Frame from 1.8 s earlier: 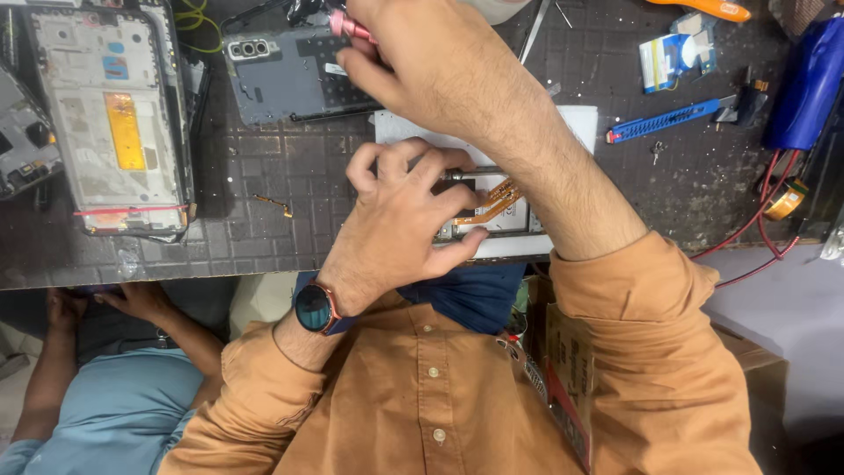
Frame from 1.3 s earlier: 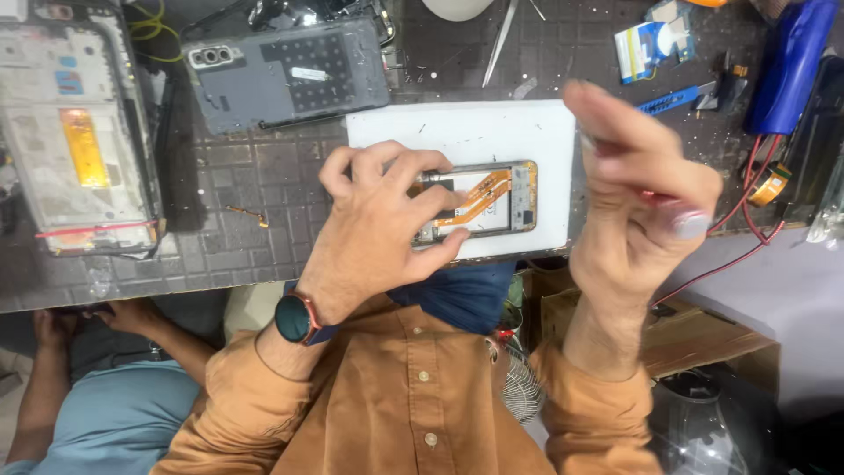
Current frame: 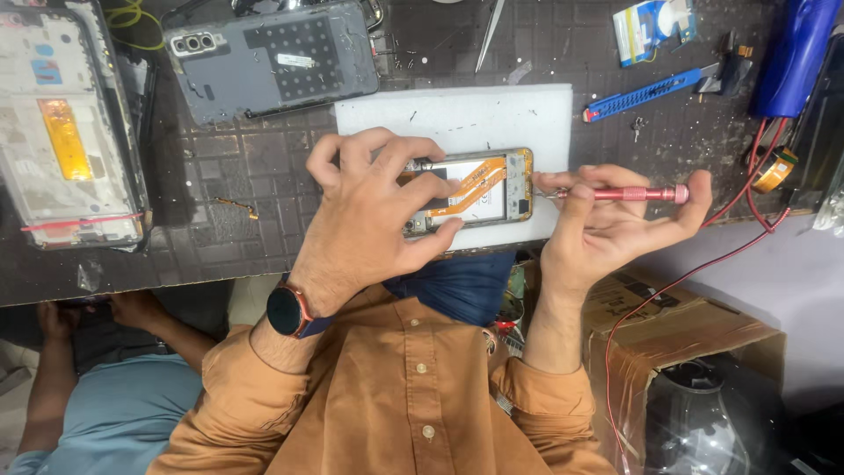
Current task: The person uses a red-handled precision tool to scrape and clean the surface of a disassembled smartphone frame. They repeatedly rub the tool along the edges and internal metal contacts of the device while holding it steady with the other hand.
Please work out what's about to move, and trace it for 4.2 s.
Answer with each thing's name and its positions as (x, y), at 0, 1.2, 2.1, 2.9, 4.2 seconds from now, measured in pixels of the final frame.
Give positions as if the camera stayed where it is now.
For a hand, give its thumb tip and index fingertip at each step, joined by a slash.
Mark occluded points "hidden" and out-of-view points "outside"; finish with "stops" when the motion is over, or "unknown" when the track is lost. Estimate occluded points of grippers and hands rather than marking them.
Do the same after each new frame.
red precision screwdriver: (617, 194) (575, 199) (593, 194) (586, 198) (614, 193)
right hand: (578, 181)/(694, 183) (568, 195)/(618, 199) (578, 188)/(645, 200) (576, 198)/(638, 205) (595, 194)/(685, 185)

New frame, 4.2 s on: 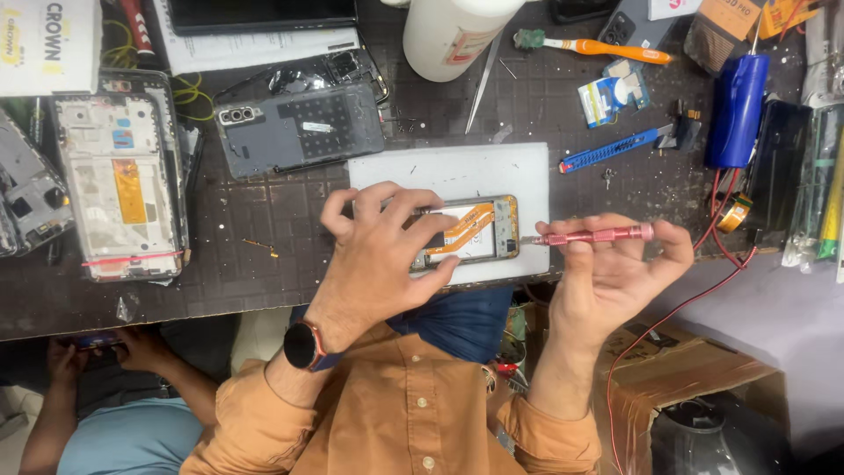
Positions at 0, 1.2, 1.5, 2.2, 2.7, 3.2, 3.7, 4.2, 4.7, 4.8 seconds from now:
red precision screwdriver: (589, 236) (581, 231) (582, 232) (584, 226) (568, 232) (570, 228) (567, 229) (571, 221) (589, 220) (589, 212)
left hand: (455, 260)/(449, 227) (325, 136)/(312, 120) (324, 131)/(309, 115) (344, 149)/(340, 145) (348, 151)/(344, 147) (350, 154)/(346, 152) (362, 161)/(357, 161) (471, 225)/(466, 203) (485, 232)/(482, 224) (454, 205)/(450, 202)
right hand: (573, 237)/(648, 230) (566, 228)/(630, 238) (566, 226)/(629, 237) (541, 222)/(640, 231) (544, 222)/(610, 235) (550, 227)/(612, 236) (550, 222)/(610, 235) (558, 219)/(619, 229) (575, 219)/(644, 220) (577, 209)/(644, 219)

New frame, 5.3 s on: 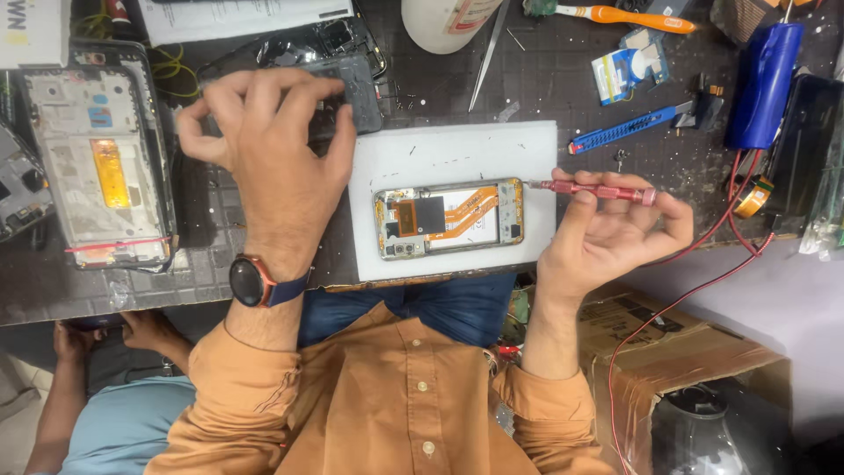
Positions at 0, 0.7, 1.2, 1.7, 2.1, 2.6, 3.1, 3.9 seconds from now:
red precision screwdriver: (592, 190) (590, 194) (614, 195) (614, 193) (612, 192) (606, 188) (607, 188) (558, 158)
smartphone frame with orange flex cables: (448, 218) (448, 218) (448, 218) (448, 218) (448, 218) (448, 218) (448, 218) (469, 230)
left hand: (337, 119)/(336, 104) (514, 199)/(512, 179) (516, 187)/(518, 183) (518, 182)/(516, 171) (430, 126)/(428, 127) (286, 88)/(288, 86) (286, 87)/(277, 59) (441, 260)/(433, 199)
right hand: (581, 187)/(649, 198) (580, 187)/(643, 202) (614, 190)/(674, 204) (616, 188)/(675, 198) (615, 188)/(678, 195) (611, 183)/(671, 188) (618, 185)/(675, 187) (566, 178)/(577, 180)

